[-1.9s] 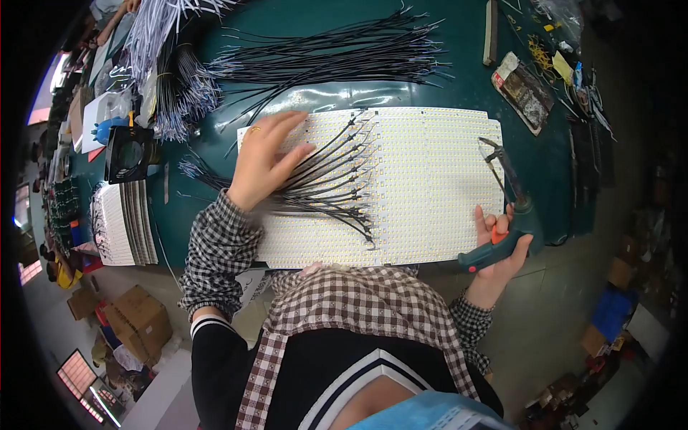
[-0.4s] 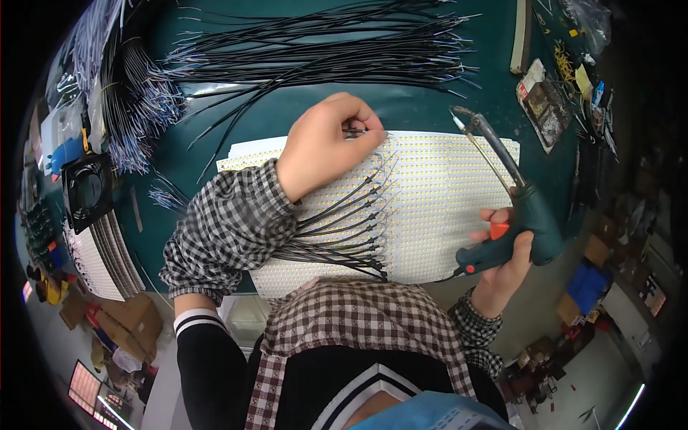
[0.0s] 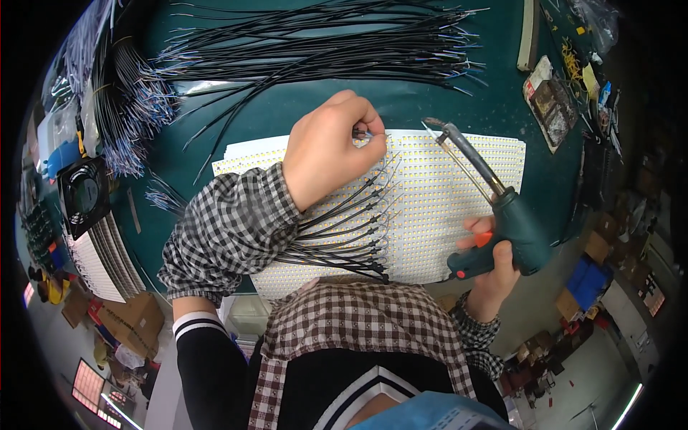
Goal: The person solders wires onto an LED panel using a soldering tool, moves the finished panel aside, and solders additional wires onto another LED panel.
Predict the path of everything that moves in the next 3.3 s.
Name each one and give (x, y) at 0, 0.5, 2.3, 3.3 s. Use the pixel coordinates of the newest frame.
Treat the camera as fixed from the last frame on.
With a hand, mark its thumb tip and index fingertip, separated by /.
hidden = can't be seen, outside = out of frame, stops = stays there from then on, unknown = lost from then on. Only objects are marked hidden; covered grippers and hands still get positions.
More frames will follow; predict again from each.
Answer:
green soldering gun: (512, 215) (499, 222) (492, 225) (502, 228)
right hand: (505, 244)/(491, 207) (486, 257)/(476, 226) (460, 256)/(464, 244) (489, 261)/(477, 230)

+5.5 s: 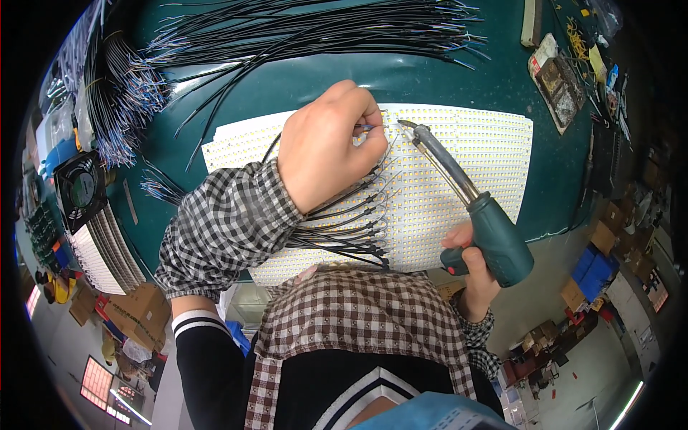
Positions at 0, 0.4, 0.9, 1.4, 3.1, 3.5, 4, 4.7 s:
green soldering gun: (488, 217) (496, 214) (500, 220) (496, 221) (480, 227) (490, 223) (488, 228) (471, 233)
left hand: (375, 130)/(366, 125) (380, 165)/(374, 140) (367, 138)/(365, 131) (370, 142)/(365, 136) (371, 143)/(364, 138) (375, 175)/(374, 158) (372, 152)/(367, 143) (369, 155)/(364, 150)
right hand: (464, 252)/(459, 234) (464, 246)/(465, 232) (485, 251)/(474, 221) (476, 253)/(475, 220) (446, 257)/(463, 223) (459, 254)/(460, 236) (468, 257)/(464, 229) (441, 263)/(452, 233)

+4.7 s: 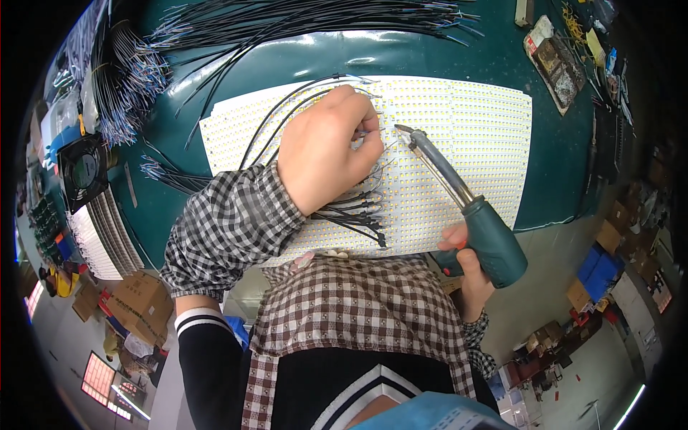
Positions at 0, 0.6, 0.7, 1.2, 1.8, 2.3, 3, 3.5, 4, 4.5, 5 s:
green soldering gun: (480, 219) (472, 216) (472, 216) (478, 218) (494, 218) (485, 222) (467, 226) (464, 225) (470, 226) (479, 223) (473, 227)
left hand: (371, 133)/(366, 128) (369, 131)/(364, 125) (371, 133)/(365, 128) (371, 134)/(364, 128) (368, 151)/(364, 144) (363, 145)/(358, 139) (368, 145)/(360, 139) (368, 146)/(360, 140) (369, 145)/(360, 140) (363, 179)/(365, 168) (362, 155)/(357, 150)
right hand: (449, 251)/(460, 220) (449, 245)/(448, 235) (449, 246)/(447, 235) (444, 249)/(459, 215) (469, 247)/(468, 225) (457, 251)/(461, 220) (446, 255)/(443, 236) (442, 253)/(441, 238) (444, 255)/(444, 239) (453, 251)/(453, 237) (445, 253)/(450, 226)

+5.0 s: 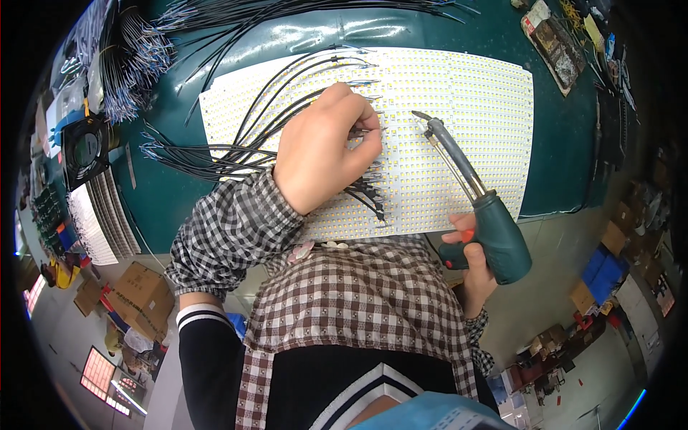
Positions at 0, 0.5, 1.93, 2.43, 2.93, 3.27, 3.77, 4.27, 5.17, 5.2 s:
green soldering gun: (491, 215) (484, 219) (479, 223) (487, 222) (491, 222) (488, 220) (483, 224) (470, 227) stops
left hand: (372, 132)/(367, 126) (371, 131)/(364, 123) (374, 133)/(366, 129) (375, 143)/(369, 136) (365, 144)/(362, 139) (365, 145)/(359, 142) (369, 142)/(363, 137) stops
right hand: (461, 244)/(467, 214) (465, 248)/(458, 223) (450, 252)/(455, 230) (465, 252)/(461, 232) (474, 254)/(463, 227) (470, 252)/(463, 219) (465, 256)/(457, 225) (449, 256)/(447, 238) stops

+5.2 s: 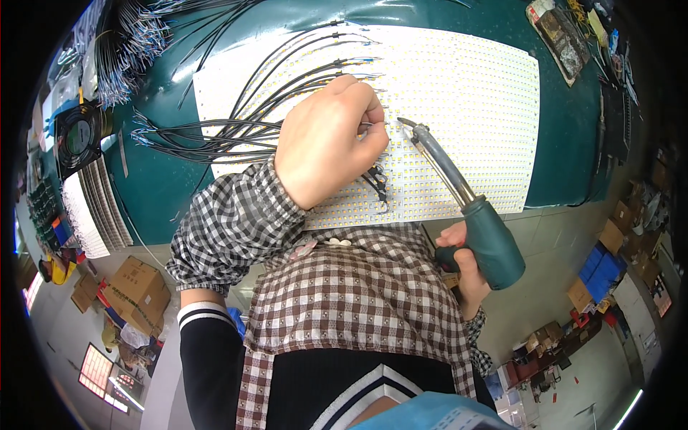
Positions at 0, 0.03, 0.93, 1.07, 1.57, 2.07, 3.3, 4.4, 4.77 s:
green soldering gun: (482, 219) (482, 219) (509, 213) (507, 220) (507, 222) (502, 221) (486, 221) (509, 221) (509, 222)
left hand: (374, 126)/(366, 122) (374, 126)/(366, 122) (363, 145)/(362, 132) (365, 132)/(361, 124) (369, 130)/(365, 125) (375, 124)/(370, 118) (382, 125)/(377, 121) (376, 151)/(375, 144) (389, 139)/(382, 132)
right hand: (460, 250)/(454, 234) (460, 249)/(455, 233) (485, 244)/(483, 217) (489, 253)/(478, 221) (487, 255)/(482, 219) (478, 253)/(479, 214) (462, 251)/(461, 231) (486, 253)/(484, 220) (485, 255)/(486, 216)

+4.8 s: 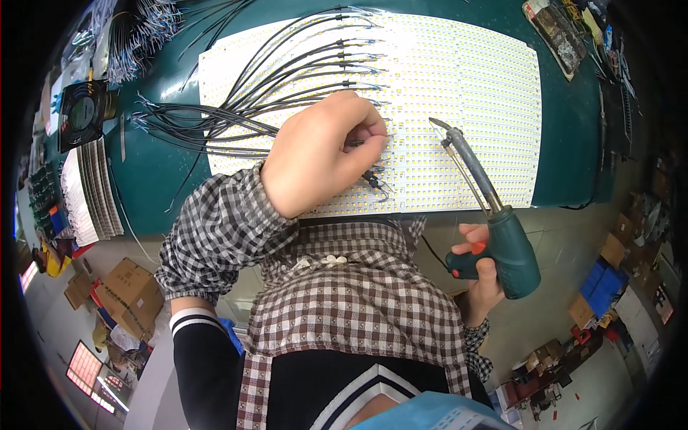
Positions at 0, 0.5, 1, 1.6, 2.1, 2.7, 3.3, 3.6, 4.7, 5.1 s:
green soldering gun: (504, 229) (498, 232) (487, 233) (490, 236) (499, 231) (503, 234) (493, 239) (489, 238) (485, 241) (491, 238)
right hand: (481, 263)/(480, 225) (474, 264)/(476, 225) (463, 264)/(459, 245) (465, 266)/(460, 245) (478, 264)/(469, 237) (483, 266)/(479, 232) (476, 271)/(467, 236) (469, 270)/(460, 246) (462, 269)/(458, 251) (469, 269)/(461, 247)

